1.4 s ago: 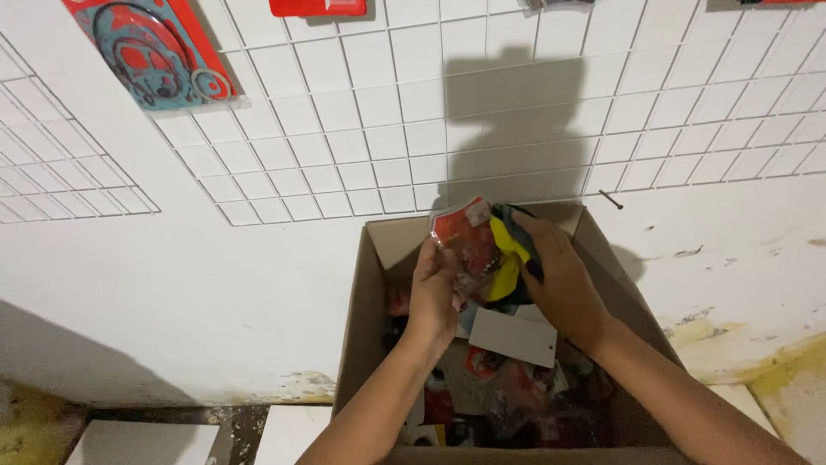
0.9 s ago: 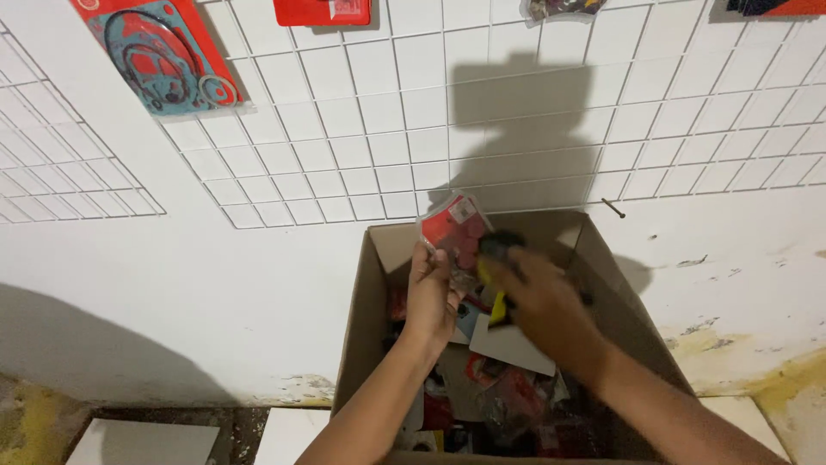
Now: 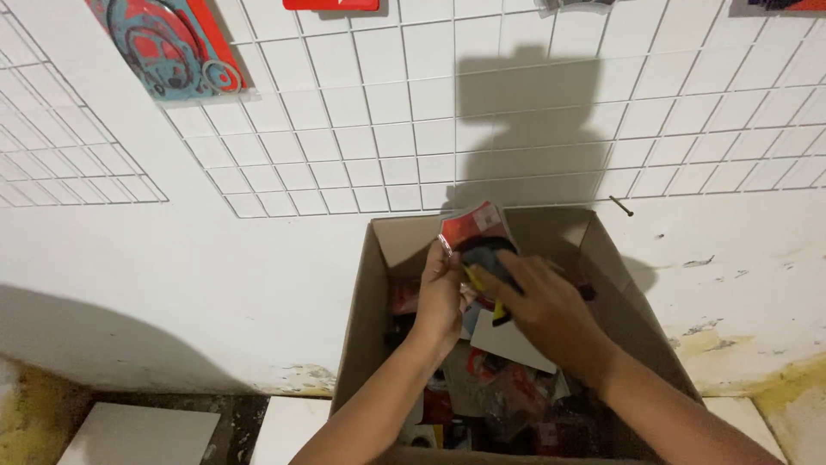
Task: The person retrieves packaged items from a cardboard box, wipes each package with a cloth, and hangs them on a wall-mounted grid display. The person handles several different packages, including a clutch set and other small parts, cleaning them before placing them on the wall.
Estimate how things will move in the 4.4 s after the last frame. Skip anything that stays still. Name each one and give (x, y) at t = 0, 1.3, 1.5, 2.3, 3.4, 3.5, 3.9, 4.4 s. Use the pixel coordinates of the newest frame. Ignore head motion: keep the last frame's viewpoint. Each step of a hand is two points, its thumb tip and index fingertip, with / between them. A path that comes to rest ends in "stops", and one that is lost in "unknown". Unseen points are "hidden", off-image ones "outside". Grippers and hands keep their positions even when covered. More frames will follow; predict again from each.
red and clear blister pack of small parts: (475, 235) (463, 236) (459, 238) (474, 253) (493, 285) (498, 276) (462, 238) (465, 244)
yellow and dark grey cloth: (485, 269) (481, 286) (506, 279) (520, 273) (498, 248) (506, 240) (509, 286) (511, 275)
left hand: (455, 250)/(465, 238) (429, 239)/(437, 234) (429, 239)/(440, 230) (447, 253)/(455, 249) (478, 266)/(480, 250) (476, 259)/(482, 249) (436, 247)/(441, 236) (437, 248)/(448, 238)
right hand: (510, 276)/(485, 262) (486, 301)/(476, 290) (508, 285)/(495, 262) (518, 286)/(507, 251) (513, 268)/(487, 256) (521, 262)/(498, 243) (517, 294)/(503, 257) (519, 295)/(505, 259)

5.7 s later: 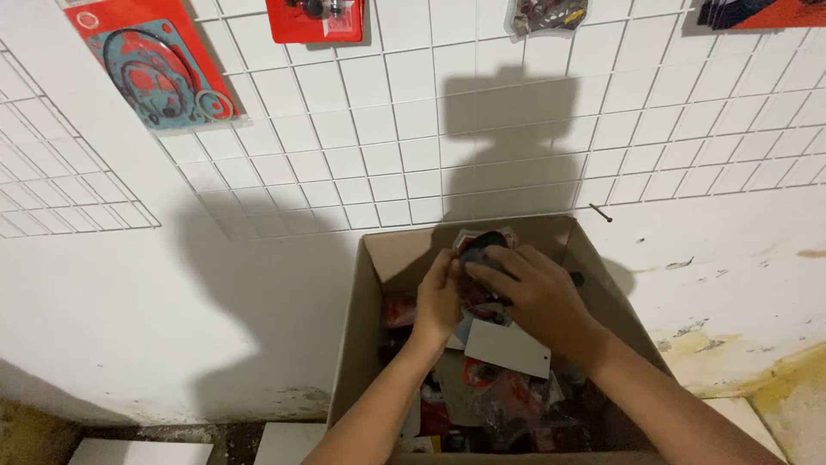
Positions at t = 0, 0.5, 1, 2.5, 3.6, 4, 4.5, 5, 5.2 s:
red and clear blister pack of small parts: (480, 274) (481, 266) (457, 243) (486, 283) (463, 244) (488, 272) (483, 280) (454, 239) (460, 243)
yellow and dark grey cloth: (483, 256) (511, 242) (489, 292) (482, 253) (493, 274) (493, 254) (489, 249) (492, 289) (510, 279)
left hand: (461, 258)/(470, 250) (458, 257)/(455, 247) (428, 249)/(437, 237) (475, 265)/(465, 250) (441, 250)/(458, 240) (468, 261)/(476, 252) (470, 259)/(472, 244) (423, 248)/(432, 235) (432, 246)/(434, 232)
right hand: (497, 274)/(473, 261) (515, 260)/(497, 236) (491, 304)/(482, 269) (486, 283)/(473, 260) (492, 294)/(478, 271) (504, 278)/(488, 257) (500, 263)/(478, 243) (489, 294)/(488, 270) (500, 281)/(500, 253)

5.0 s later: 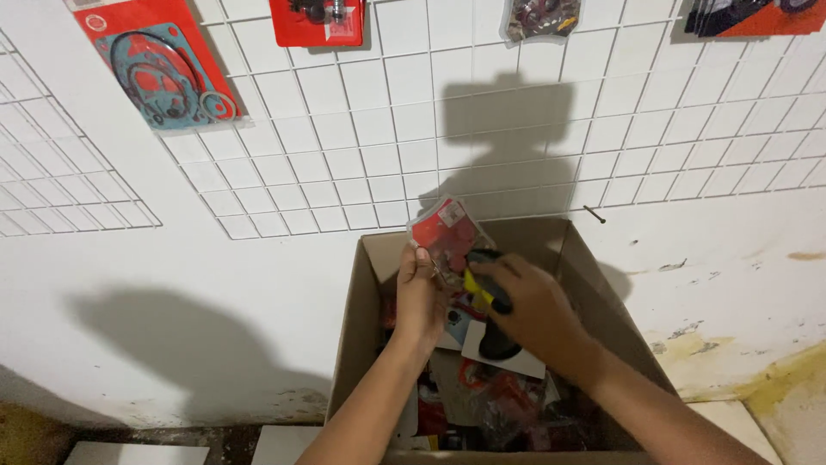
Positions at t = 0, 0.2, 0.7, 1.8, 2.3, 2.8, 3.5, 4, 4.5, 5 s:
red and clear blister pack of small parts: (449, 240) (455, 245) (447, 240) (466, 245) (455, 242) (459, 262) (462, 259) (477, 256) (464, 298) (466, 288)
yellow and dark grey cloth: (487, 289) (504, 280) (485, 273) (470, 278) (487, 286) (507, 297) (481, 292) (476, 294) (481, 288) (491, 283)
left hand: (419, 249)/(427, 237) (427, 247)/(429, 234) (422, 244)/(426, 232) (433, 245)/(444, 240) (416, 246)/(436, 242) (435, 247)/(440, 239) (420, 237)/(463, 239) (439, 243)/(475, 252) (439, 232)/(485, 255) (434, 230)/(482, 252)
right hand: (483, 295)/(482, 271) (494, 281)/(494, 254) (494, 291)/(478, 270) (472, 297)/(461, 294) (493, 294)/(482, 281) (475, 296)/(485, 256) (487, 298)/(472, 260) (480, 294)/(455, 268) (483, 282)/(465, 265) (500, 285)/(473, 263)

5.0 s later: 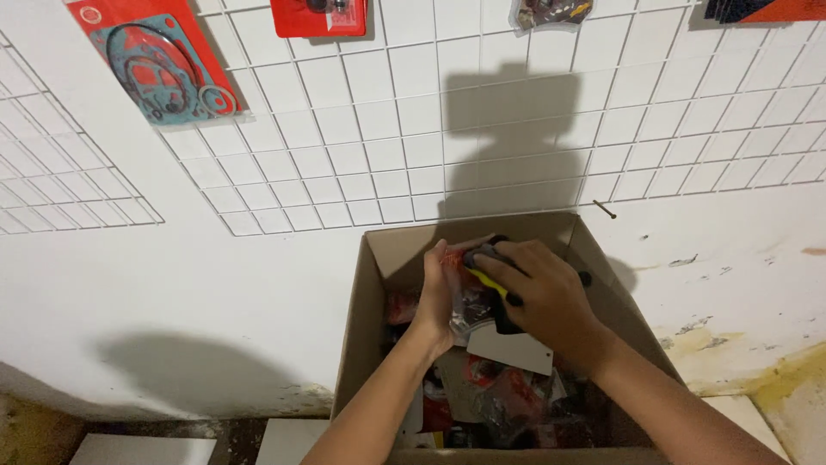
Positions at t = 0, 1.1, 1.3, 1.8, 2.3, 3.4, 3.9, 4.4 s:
red and clear blister pack of small parts: (466, 284) (461, 278) (442, 267) (446, 267) (454, 272) (494, 250) (442, 259) (443, 255)
yellow and dark grey cloth: (492, 279) (495, 266) (493, 311) (490, 314) (489, 314) (488, 292) (498, 297) (490, 308)
left hand: (434, 226)/(482, 247) (425, 219)/(443, 225) (395, 219)/(447, 228) (401, 224)/(434, 236) (413, 225)/(445, 240) (450, 249)/(453, 239) (394, 229)/(436, 230) (387, 231)/(433, 230)
right hand: (501, 281)/(473, 259) (507, 271)/(485, 245) (508, 300)/(479, 280) (502, 310)/(475, 286) (491, 311)/(477, 281) (482, 282)/(479, 249) (495, 290)/(487, 260) (482, 308)/(472, 278)

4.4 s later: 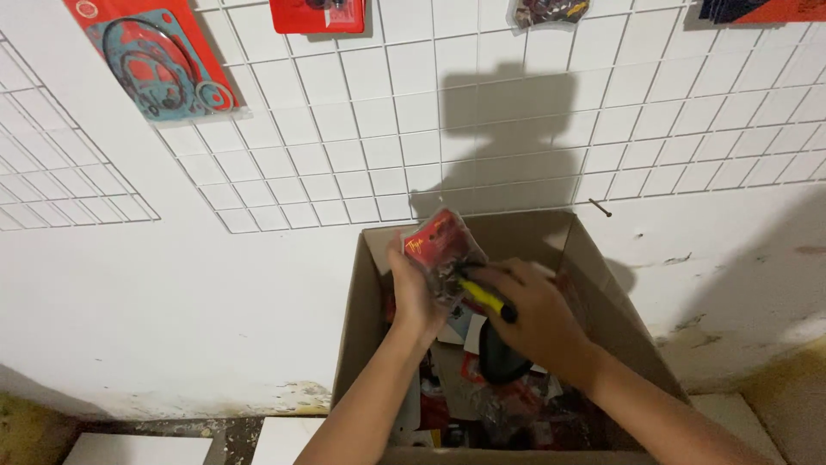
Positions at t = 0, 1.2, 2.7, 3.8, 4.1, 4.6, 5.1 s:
red and clear blister pack of small parts: (444, 254) (476, 238) (468, 227) outside outside outside outside
yellow and dark grey cloth: (490, 307) (543, 267) (499, 305) (517, 391) stops
left hand: (389, 229)/(435, 229) (462, 247)/(453, 231) (452, 239)/(457, 223) (566, 32)/(571, 18) outside outside outside
right hand: (483, 307)/(473, 277) (513, 257)/(526, 224) (498, 299)/(502, 274) (694, 32)/(672, 13) outside outside outside

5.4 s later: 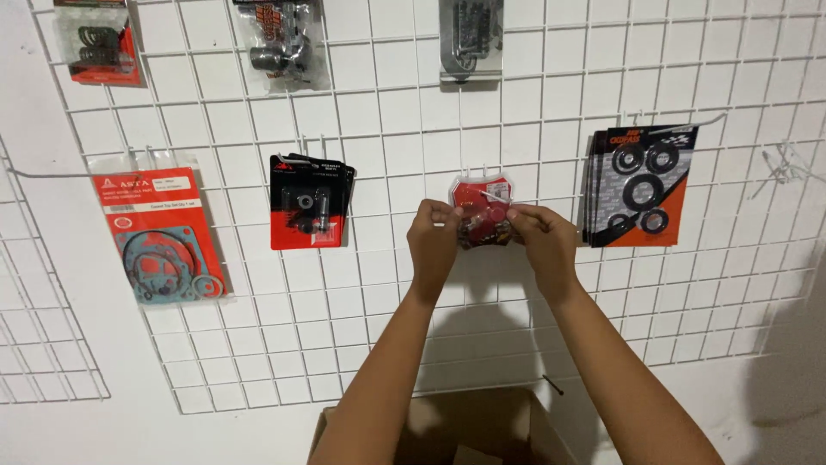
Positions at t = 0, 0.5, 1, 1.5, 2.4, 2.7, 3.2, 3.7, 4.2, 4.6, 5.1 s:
yellow and dark grey cloth: outside outside outside outside outside outside outside (425, 423) (437, 408) (459, 441) (467, 418)
grey part package with white card back: outside outside outside outside outside (417, 453) (402, 435) (399, 435) (411, 456) (397, 464) (398, 401)
left hand: (458, 209)/(450, 213) (456, 210)/(448, 211) (439, 271)/(426, 264) outside outside (423, 432)/(425, 430) (426, 417)/(420, 410) (416, 436)/(424, 406) (430, 442)/(432, 428) (424, 453)/(431, 440) (418, 416)/(418, 403)
right hand: (508, 214)/(512, 209) (499, 217)/(503, 209) (519, 270)/(523, 265) outside outside outside/(466, 461) (445, 442)/(453, 429) (431, 453)/(420, 404) (440, 414)/(443, 378) (440, 429)/(456, 392) (469, 398)/(485, 375)

